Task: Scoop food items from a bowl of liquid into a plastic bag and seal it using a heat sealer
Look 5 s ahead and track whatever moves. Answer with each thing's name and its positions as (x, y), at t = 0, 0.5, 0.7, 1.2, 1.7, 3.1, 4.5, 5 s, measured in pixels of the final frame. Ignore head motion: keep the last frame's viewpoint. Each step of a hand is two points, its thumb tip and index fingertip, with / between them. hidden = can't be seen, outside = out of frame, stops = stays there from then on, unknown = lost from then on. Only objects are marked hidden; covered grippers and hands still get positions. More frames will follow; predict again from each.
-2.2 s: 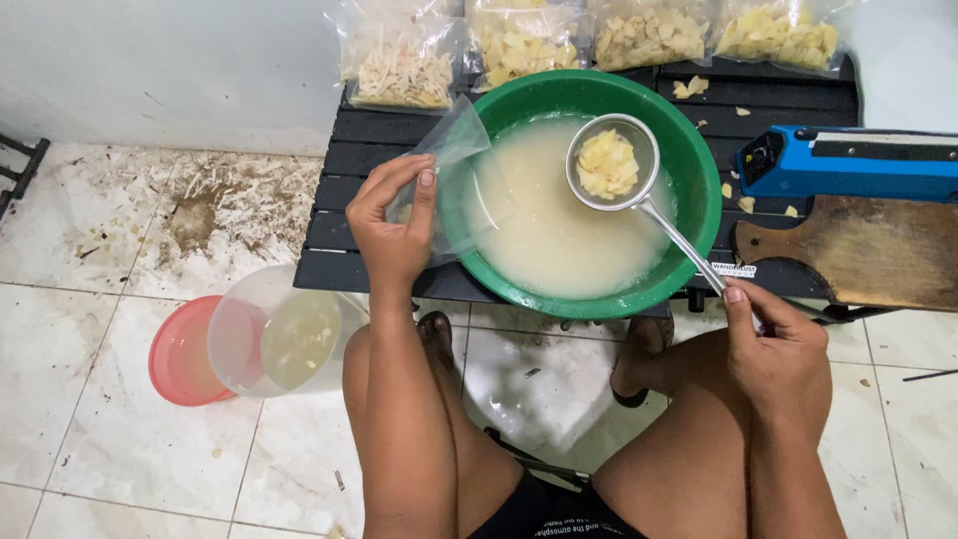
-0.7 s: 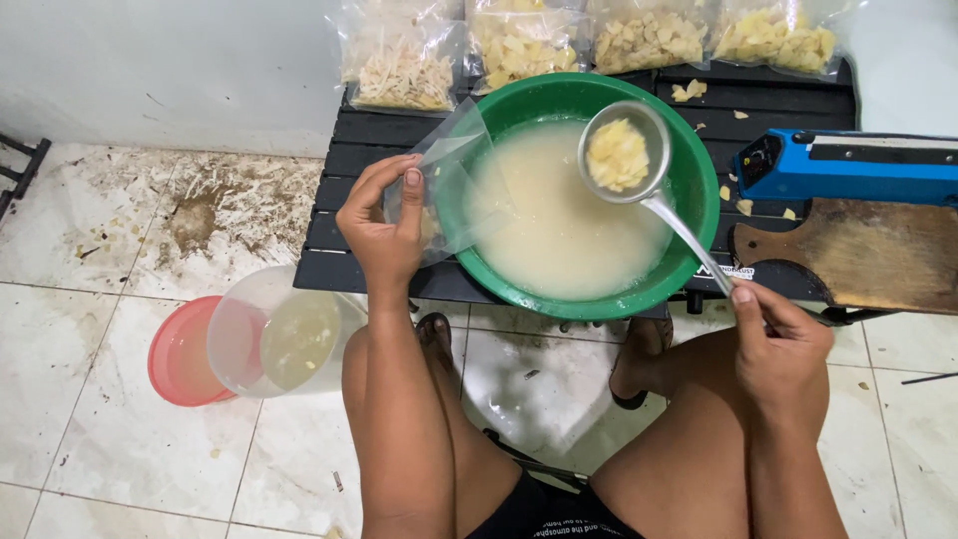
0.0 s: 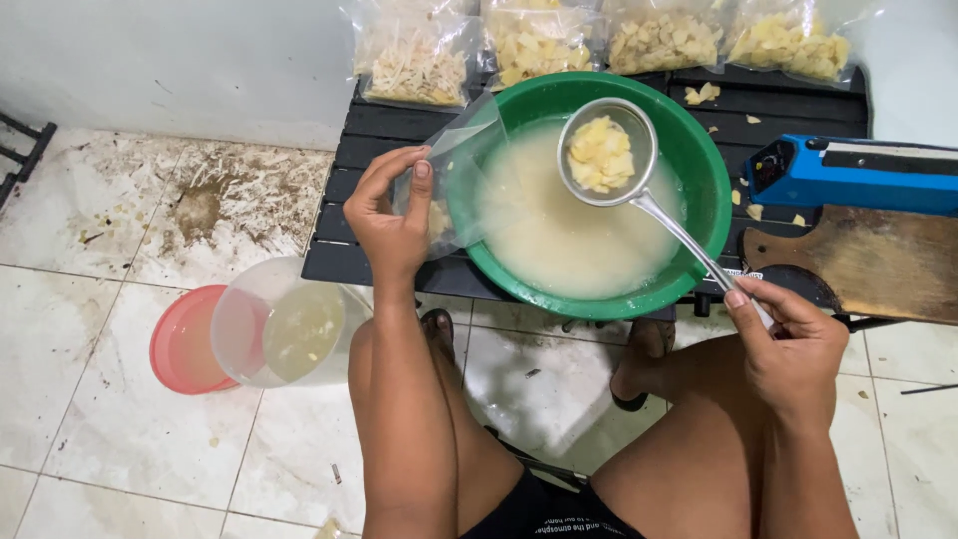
metal strainer ladle: (641, 198) (556, 179) (523, 181) (471, 171) (482, 180) (661, 143) (588, 248) (608, 226)
clear plastic bag: (460, 177) (429, 190) (428, 190) (421, 184) (420, 185) (448, 177) stops
scoop of yellow food slices: (600, 154) (500, 153) (468, 165) (406, 216) hidden hidden hidden hidden
scoop of yellow food slices: hidden hidden hidden hidden hidden hidden (536, 238) (559, 214)
left hand: (423, 162)/(427, 154) (407, 162)/(414, 153) (409, 162)/(416, 146) (386, 158)/(396, 143) (392, 157)/(407, 146) (413, 156)/(421, 143) stops
right hand: (734, 295)/(740, 279) (693, 254)/(693, 235) (661, 243)/(660, 222) (619, 197)/(597, 201) (630, 213)/(590, 204) (755, 227)/(735, 205) (715, 279)/(696, 266) (737, 269)/(718, 260)

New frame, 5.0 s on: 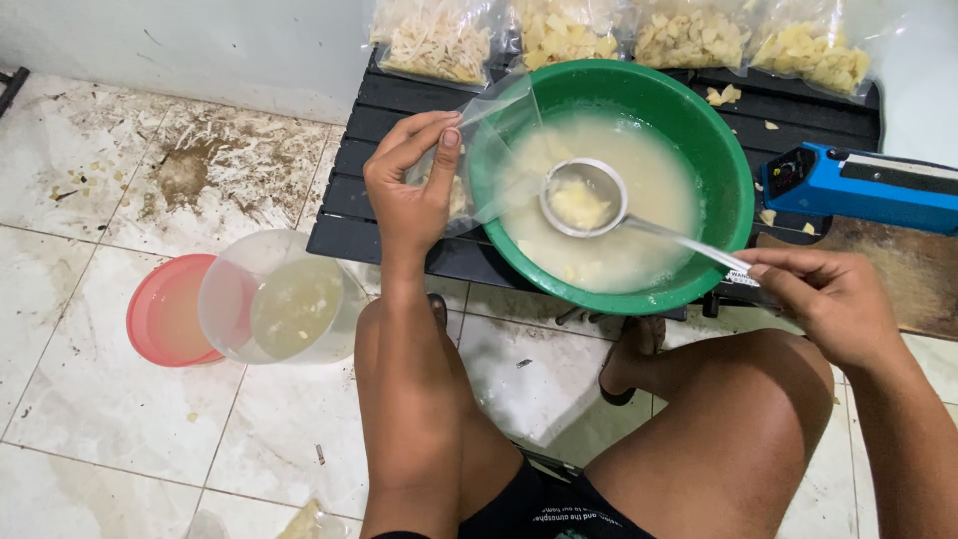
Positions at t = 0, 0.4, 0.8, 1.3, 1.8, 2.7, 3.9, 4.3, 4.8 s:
metal strainer ladle: (627, 220) (676, 161) (594, 183) (593, 238) (597, 232) (612, 214) (610, 203) (614, 201) (632, 184)
scoop of yellow food slices: (578, 204) (634, 142) (561, 153) (545, 221) (553, 209) (569, 191) (575, 176) (575, 178) (587, 159)
right hand: (755, 271)/(736, 261) (761, 234)/(752, 212) (682, 249)/(671, 230) (708, 289)/(690, 277) (716, 283)/(698, 272) (726, 264)/(711, 252) (720, 252)/(705, 243) (721, 254)/(710, 243) (749, 251)/(737, 238)

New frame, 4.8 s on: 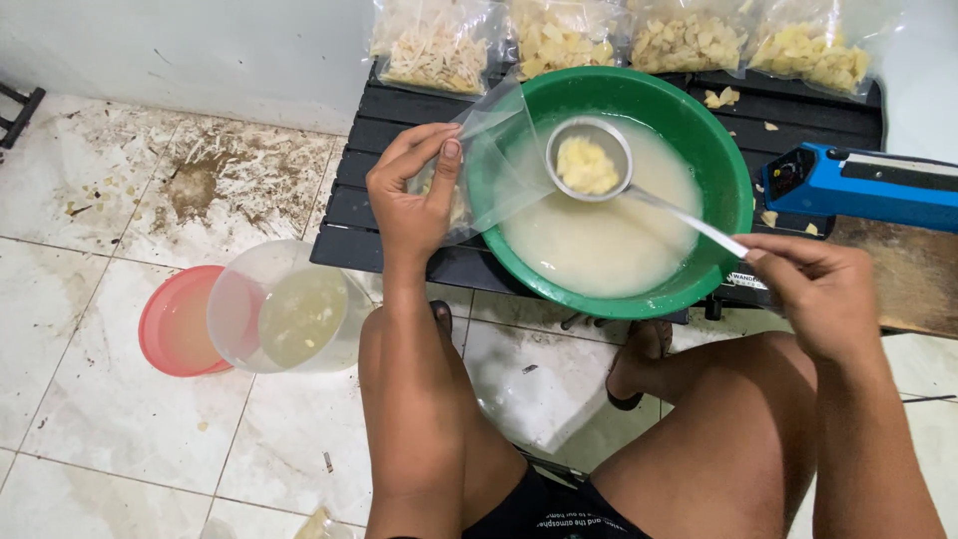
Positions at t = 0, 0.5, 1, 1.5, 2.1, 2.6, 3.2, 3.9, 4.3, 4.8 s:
metal strainer ladle: (630, 189) (688, 155) (662, 198) (686, 182) (663, 200) (657, 200) (683, 187) (682, 188) (662, 200) (698, 182)
scoop of yellow food slices: (585, 165) (640, 112) (624, 162) (648, 134) (624, 163) (619, 164) (645, 139) (645, 142) (625, 162) (663, 131)
right hand: (749, 253)/(737, 240) (807, 255)/(802, 233) (758, 274)/(761, 268) (780, 273)/(783, 270) (758, 277)/(758, 274) (756, 275)/(754, 272) (777, 276)/(779, 270) (781, 279)/(786, 273) (759, 279)/(759, 272) (790, 280)/(795, 273)

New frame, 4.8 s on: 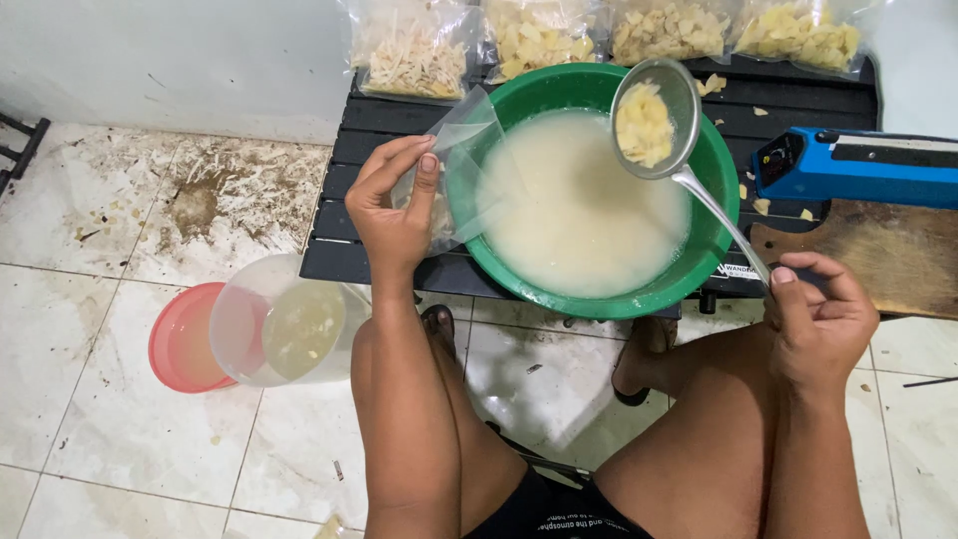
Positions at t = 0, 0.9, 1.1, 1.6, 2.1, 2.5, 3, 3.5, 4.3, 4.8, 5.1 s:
metal strainer ladle: (683, 174) (670, 182) (651, 194) (681, 178) (652, 193) (695, 175) (657, 192) (659, 190) (654, 194) (677, 187) (662, 191)
scoop of yellow food slices: (644, 124) (630, 135) (613, 157) (642, 130) (616, 154) (660, 121) (621, 152) (621, 150) (616, 154) (639, 140) (625, 150)
right hand: (781, 270)/(787, 262) (768, 271)/(772, 264) (751, 273)/(751, 265) (775, 273)/(780, 269) (753, 271)/(750, 264) (781, 275)/(780, 269) (756, 274)/(755, 265) (755, 274)/(751, 264) (756, 278)/(746, 268) (757, 282)/(750, 285) (746, 278)/(742, 280)

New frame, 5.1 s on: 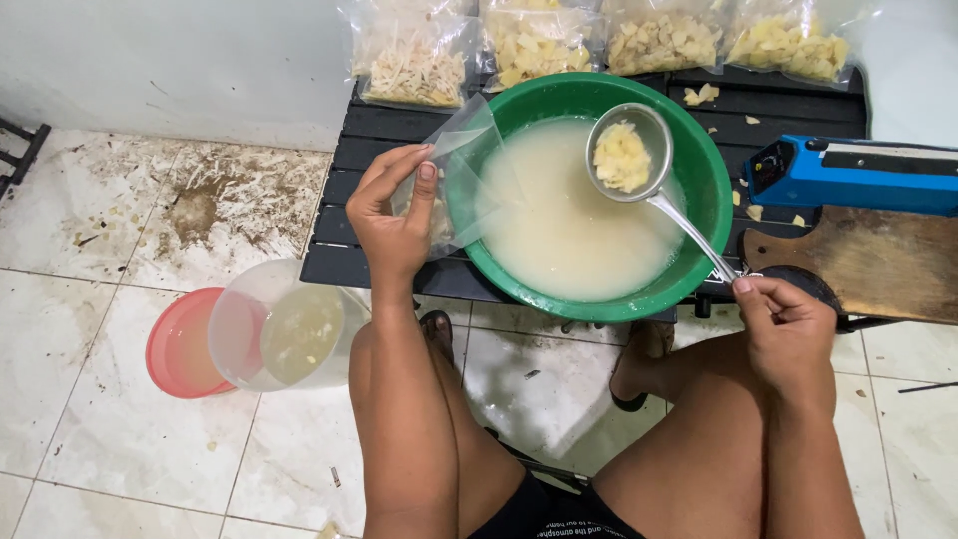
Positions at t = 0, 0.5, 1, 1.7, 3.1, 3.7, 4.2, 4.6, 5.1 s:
metal strainer ladle: (657, 198) (663, 197) (650, 202) (656, 198) (604, 181) (584, 160) (483, 188) (467, 187) (461, 195)
clear plastic bag: (457, 178) (458, 179) (459, 179) (459, 180) (453, 180) (449, 182) (441, 179) (433, 186) (441, 182)
scoop of yellow food slices: (621, 157) (625, 156) (613, 163) (620, 157) (555, 144) (537, 132) (449, 177) (417, 225) hidden
left hand: (428, 163)/(432, 151) (428, 165)/(432, 152) (432, 166)/(435, 152) (432, 166)/(438, 154) (422, 165)/(423, 153) (418, 164)/(424, 153) (415, 163)/(416, 146) (401, 162)/(409, 151) (415, 162)/(420, 152)
right hand: (741, 283)/(736, 285) (745, 287)/(741, 286) (737, 286)/(731, 288) (739, 283)/(732, 286) (734, 255)/(730, 254) (742, 218)/(741, 220) (641, 227)/(641, 218) (625, 219)/(600, 207) (622, 213)/(584, 205)

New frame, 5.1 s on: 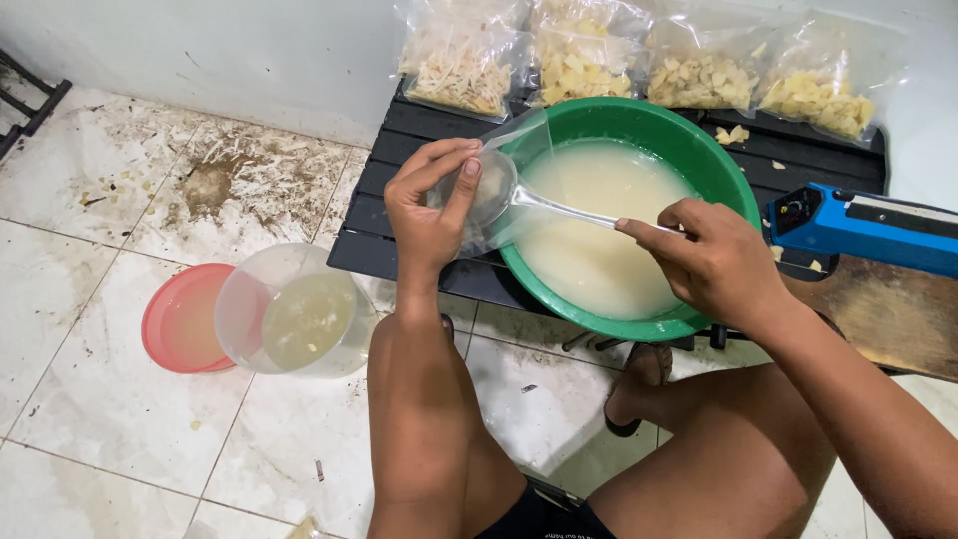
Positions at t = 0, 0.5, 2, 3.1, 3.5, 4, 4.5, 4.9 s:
metal strainer ladle: (522, 196) (523, 197) (663, 233) (767, 312) stops
clear plastic bag: (497, 183) (499, 184) (490, 181) (504, 202) (574, 187) (583, 179) (621, 187) (637, 195)
left hand: (476, 159)/(481, 151) (482, 156)/(486, 147) (530, 239)/(503, 223) (386, 169)/(373, 176) (384, 187)/(370, 182) (518, 360)/(544, 282) (580, 308)/(525, 262) (569, 309)/(534, 264)
right hand: (659, 236)/(624, 223) (650, 248)/(618, 240) (764, 292)/(766, 281) (637, 292)/(648, 240) (665, 241)/(645, 255) (718, 219)/(670, 245) (744, 253)/(726, 238) (759, 249)/(750, 247)

